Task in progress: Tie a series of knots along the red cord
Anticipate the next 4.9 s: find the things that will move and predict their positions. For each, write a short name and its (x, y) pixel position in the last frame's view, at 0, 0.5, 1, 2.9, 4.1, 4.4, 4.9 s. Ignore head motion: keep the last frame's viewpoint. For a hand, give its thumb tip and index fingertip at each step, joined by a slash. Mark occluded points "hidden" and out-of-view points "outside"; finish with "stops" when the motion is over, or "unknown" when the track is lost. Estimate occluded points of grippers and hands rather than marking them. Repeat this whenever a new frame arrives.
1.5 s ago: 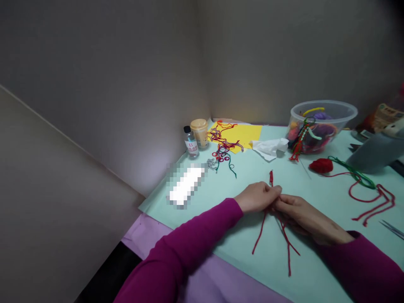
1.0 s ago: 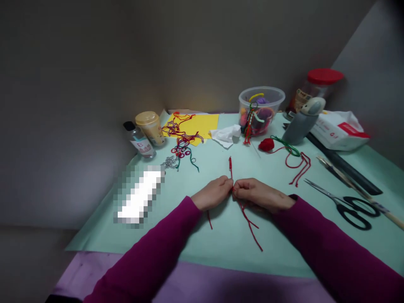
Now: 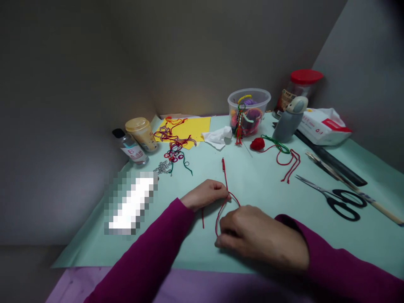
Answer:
left hand: (233, 195)/(230, 201) (233, 193)/(224, 198) (228, 195)/(221, 199) (230, 189)/(226, 200) stops
right hand: (223, 226)/(232, 237) (229, 197)/(229, 195) (230, 193)/(234, 198) (227, 196)/(231, 199) (235, 194)/(231, 195) (232, 198)/(229, 194) (231, 194)/(236, 199)

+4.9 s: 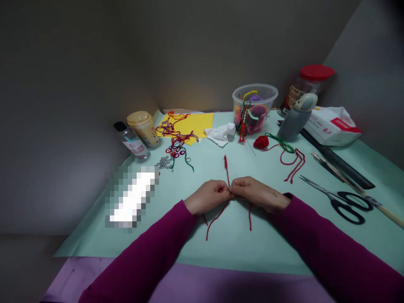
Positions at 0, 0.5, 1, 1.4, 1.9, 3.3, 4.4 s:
left hand: (230, 194)/(224, 199) (239, 217)/(238, 228) (228, 181)/(228, 186) (228, 189)/(230, 191) (227, 189)/(225, 198) (231, 194)/(227, 198) (226, 196)/(226, 201)
right hand: (232, 192)/(237, 197) (231, 194)/(236, 197) (231, 195)/(235, 195) (230, 194)/(234, 195) (231, 194)/(233, 197) (233, 188)/(232, 189) (229, 192)/(237, 200)

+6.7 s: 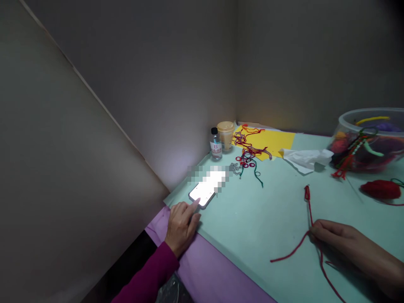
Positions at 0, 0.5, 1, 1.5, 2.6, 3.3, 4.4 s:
red cord being knotted: (311, 231) (311, 230) (311, 230) (310, 228) (314, 218) (314, 221) (322, 221)
smartphone: (208, 188) (208, 188) (208, 187) (212, 182) (206, 177) stops
left hand: (197, 213)/(200, 200) (196, 212)/(201, 202) (199, 195)/(200, 182) (220, 185)/(213, 167) (320, 201)/(318, 220) (317, 217)/(306, 224) unknown
right hand: (307, 228)/(319, 245) (306, 226)/(320, 243) (307, 228)/(321, 243) (304, 228)/(321, 241) (315, 223)/(325, 232) (317, 227)/(317, 231) (327, 221)/(322, 226)

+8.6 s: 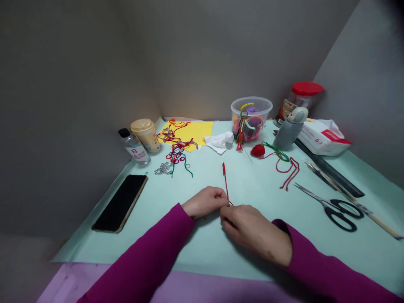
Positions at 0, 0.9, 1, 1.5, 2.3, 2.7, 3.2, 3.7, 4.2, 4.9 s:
left hand: (229, 205)/(226, 207) (230, 203)/(225, 205) (229, 203)/(225, 206) (223, 203)/(221, 209) (226, 195)/(225, 201) (227, 198)/(231, 199) (224, 197)/(224, 204) (228, 201)/(224, 207) stops
right hand: (228, 221)/(228, 229) (230, 205)/(233, 207) (231, 203)/(234, 207) (230, 202)/(234, 206) (231, 206)/(233, 206) (230, 205)/(231, 208) (229, 204)/(233, 206) (231, 205)/(232, 207) (232, 221)/(236, 230) (233, 201)/(230, 202)

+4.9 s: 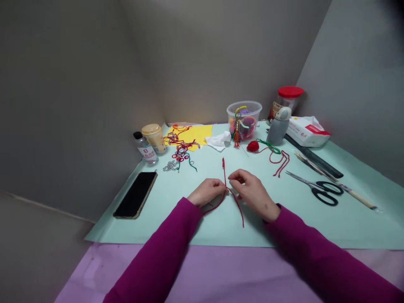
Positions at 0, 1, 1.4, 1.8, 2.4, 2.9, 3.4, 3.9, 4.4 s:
left hand: (228, 189)/(224, 193) (224, 189)/(223, 194) (233, 201)/(232, 209) (221, 179)/(224, 187) (224, 186)/(224, 192) (225, 187)/(223, 195) stops
right hand: (231, 184)/(229, 185) (229, 189)/(233, 192) (229, 190)/(233, 192) (229, 191)/(232, 192) (230, 191)/(232, 193) (231, 192)/(232, 193) (231, 200)/(234, 208) (225, 220)/(229, 231) (228, 191)/(227, 189)

